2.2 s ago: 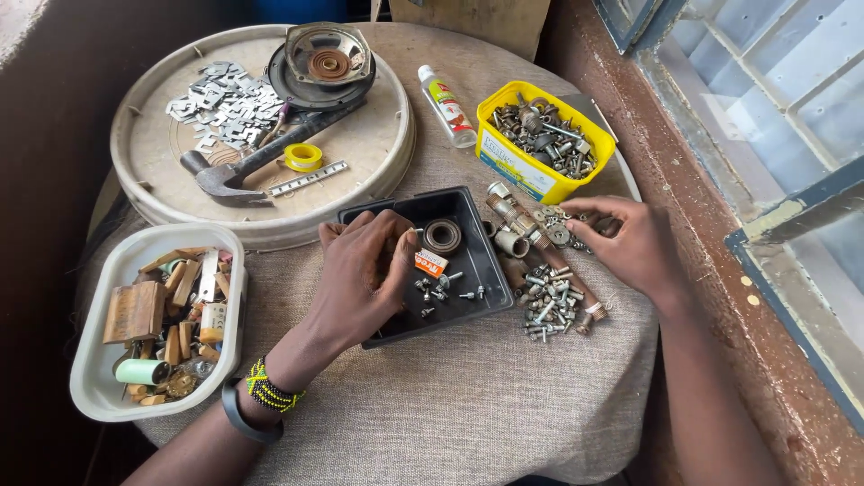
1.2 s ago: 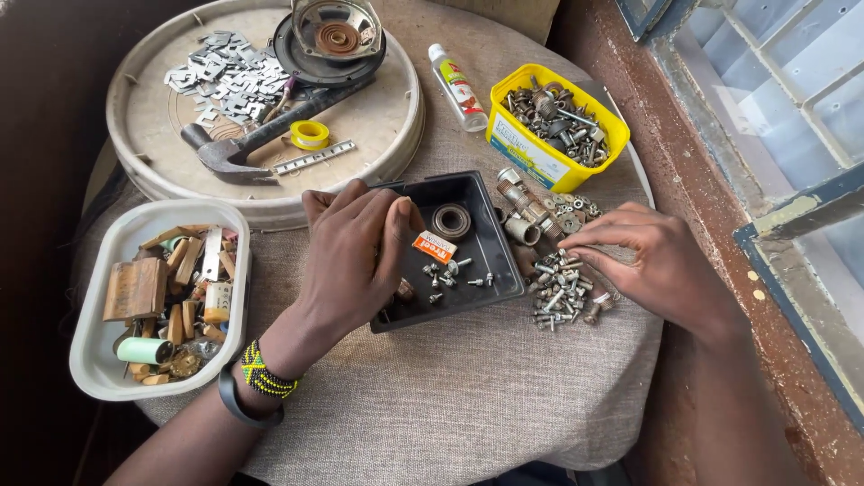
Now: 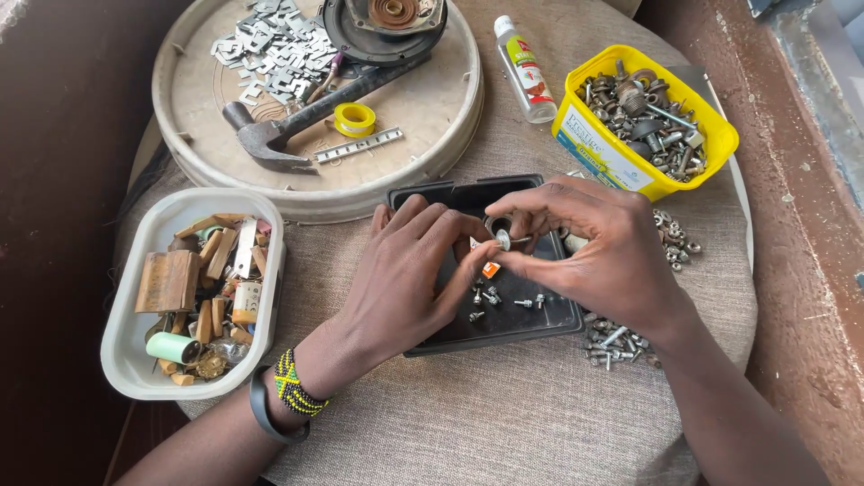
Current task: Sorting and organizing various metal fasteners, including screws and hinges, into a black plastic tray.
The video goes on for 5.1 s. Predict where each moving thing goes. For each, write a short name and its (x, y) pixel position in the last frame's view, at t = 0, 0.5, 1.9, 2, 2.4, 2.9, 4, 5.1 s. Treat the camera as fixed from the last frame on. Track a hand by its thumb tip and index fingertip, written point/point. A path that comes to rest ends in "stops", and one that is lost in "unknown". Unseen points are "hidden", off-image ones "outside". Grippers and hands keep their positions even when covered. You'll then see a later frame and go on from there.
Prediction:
silver bolt with washer and nut: (508, 240) (491, 230) (489, 239) (481, 238) (489, 241) (479, 236) (486, 241) (480, 237)
left hand: (492, 250)/(482, 242) (472, 238)/(472, 243) (468, 231)/(457, 264) (472, 233)/(461, 263) (465, 227)/(453, 262) (465, 228)/(454, 263) (468, 227)/(467, 261) (464, 227)/(465, 256)
right hand: (494, 249)/(490, 209) (494, 238)/(495, 219) (480, 255)/(487, 225) (486, 244)/(487, 233) (477, 252)/(490, 222) (481, 242)/(486, 217) (478, 250)/(483, 232) (478, 240)/(481, 227)

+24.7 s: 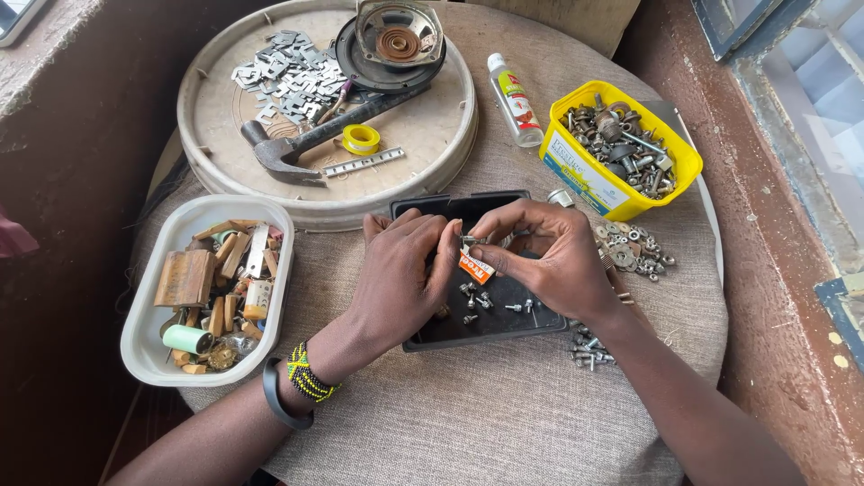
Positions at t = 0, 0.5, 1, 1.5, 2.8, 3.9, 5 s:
left hand: (454, 225)/(450, 263) (452, 223)/(449, 262) (451, 219)/(450, 259) (452, 220)/(448, 261) (451, 219)/(450, 258) (450, 219)/(448, 258) (445, 219)/(427, 258)
right hand: (474, 250)/(477, 230) (476, 246)/(468, 230) (471, 256)/(466, 221) (474, 251)/(471, 229) (477, 245)/(478, 231) (473, 250)/(474, 219) (643, 193)/(640, 177)

